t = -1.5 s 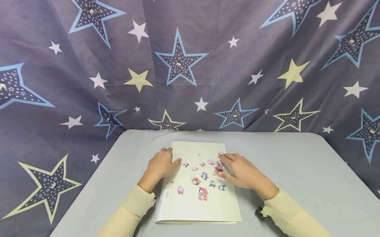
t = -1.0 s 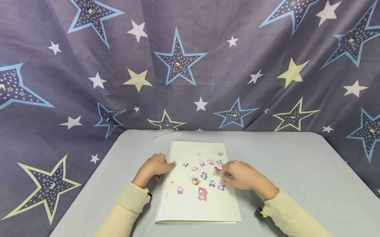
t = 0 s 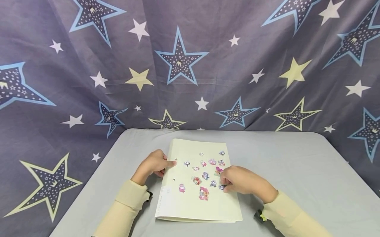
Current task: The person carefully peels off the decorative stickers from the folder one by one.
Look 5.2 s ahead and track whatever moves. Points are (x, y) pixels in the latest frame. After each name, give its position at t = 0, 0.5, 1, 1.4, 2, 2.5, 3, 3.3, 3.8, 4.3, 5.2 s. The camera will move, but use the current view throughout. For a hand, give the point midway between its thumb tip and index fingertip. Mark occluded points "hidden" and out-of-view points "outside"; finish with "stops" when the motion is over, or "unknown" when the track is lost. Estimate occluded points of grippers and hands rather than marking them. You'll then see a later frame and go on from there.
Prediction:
small purple cartoon sticker: (221, 187) (221, 186) (220, 185) (219, 184) (219, 184) (219, 182) (221, 181) (224, 177) (240, 166) (239, 174) hidden
left hand: (166, 163) (166, 162) (166, 156) (166, 153) stops
right hand: (219, 188) (219, 188) (219, 186) (218, 183) (217, 183) (217, 181) (219, 178) (223, 175) (238, 164) (237, 173) (223, 173)

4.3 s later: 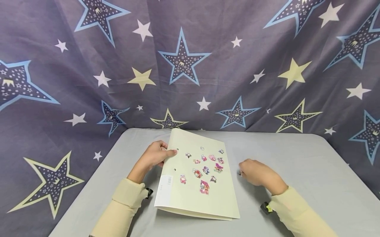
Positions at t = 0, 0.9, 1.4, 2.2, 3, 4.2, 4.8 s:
small dark purple and white sticker: (213, 179) (213, 179) (213, 179) (214, 179) (213, 179) (216, 175) (222, 169)
right hand: (238, 173) (224, 173) (214, 176) (212, 181) (211, 179) (213, 172) (219, 167)

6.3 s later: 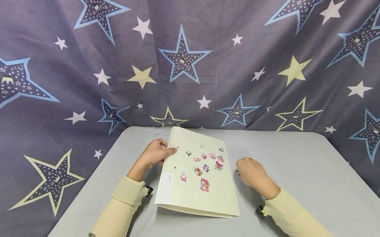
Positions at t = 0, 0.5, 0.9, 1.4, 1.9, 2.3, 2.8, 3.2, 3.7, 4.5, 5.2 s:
right hand: (236, 170) (226, 169) (217, 174) (207, 177) (202, 182) (203, 184) (204, 184) (204, 185) (205, 184) (205, 184) (209, 180)

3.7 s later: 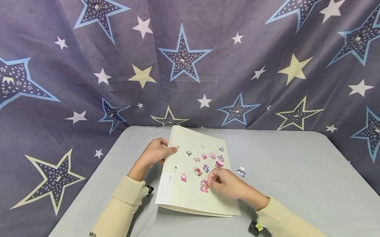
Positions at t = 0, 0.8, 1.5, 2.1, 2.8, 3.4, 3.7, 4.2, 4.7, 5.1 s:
large pink cartoon sticker: (204, 186) (205, 186) (207, 181) (220, 164) (242, 168) (242, 169) (242, 170) (240, 169) hidden hidden
right hand: (205, 183) (206, 183) (209, 179) (222, 165) (240, 165) (241, 167) (239, 166) (234, 163) (228, 164) (222, 166)

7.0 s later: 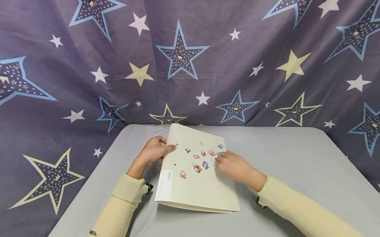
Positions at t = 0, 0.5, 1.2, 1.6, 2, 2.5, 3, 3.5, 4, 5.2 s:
magenta and green cartoon sticker: (217, 161) hidden hidden hidden (240, 163) stops
right hand: (216, 164) (215, 163) (215, 159) (226, 153) (235, 152) (239, 157) (240, 158) (230, 153) (220, 152) (217, 152)

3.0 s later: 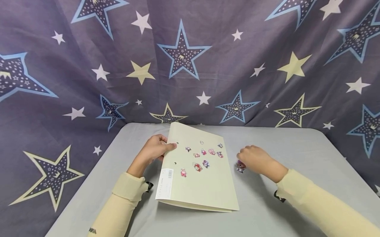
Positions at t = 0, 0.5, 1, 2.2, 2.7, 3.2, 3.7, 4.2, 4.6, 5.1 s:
pink and purple cartoon sticker: (220, 154) (220, 154) (220, 154) (220, 154) (220, 154) (220, 154) (221, 153) (225, 152) (233, 155) (236, 156)
right hand: (240, 158) (230, 153) (220, 152) (217, 152) (217, 152) (218, 151) (221, 151) (225, 150) (233, 150) (236, 153)

